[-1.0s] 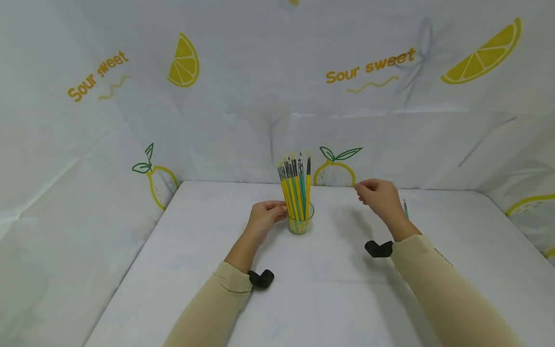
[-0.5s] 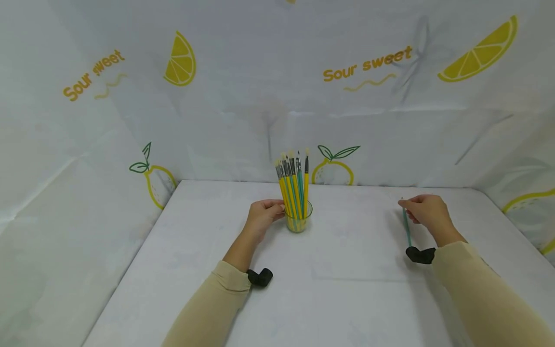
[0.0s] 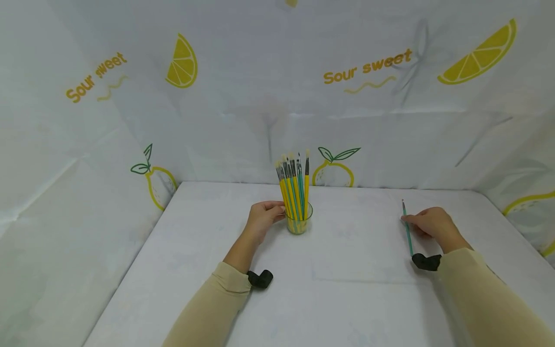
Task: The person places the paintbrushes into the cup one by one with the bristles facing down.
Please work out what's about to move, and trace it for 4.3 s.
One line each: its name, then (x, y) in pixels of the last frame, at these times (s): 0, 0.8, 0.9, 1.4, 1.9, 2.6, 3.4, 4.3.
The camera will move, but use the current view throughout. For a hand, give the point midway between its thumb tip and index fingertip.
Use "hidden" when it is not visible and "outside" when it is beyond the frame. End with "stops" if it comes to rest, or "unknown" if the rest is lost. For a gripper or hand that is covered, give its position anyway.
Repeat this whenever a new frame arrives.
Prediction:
thin teal paintbrush: (408, 229) (409, 229) (409, 229) (409, 229) (407, 224) (362, 183) (316, 179) (310, 193)
right hand: (417, 225) (417, 229) (417, 229) (418, 229) (415, 222) (368, 187) (321, 183) (316, 197)

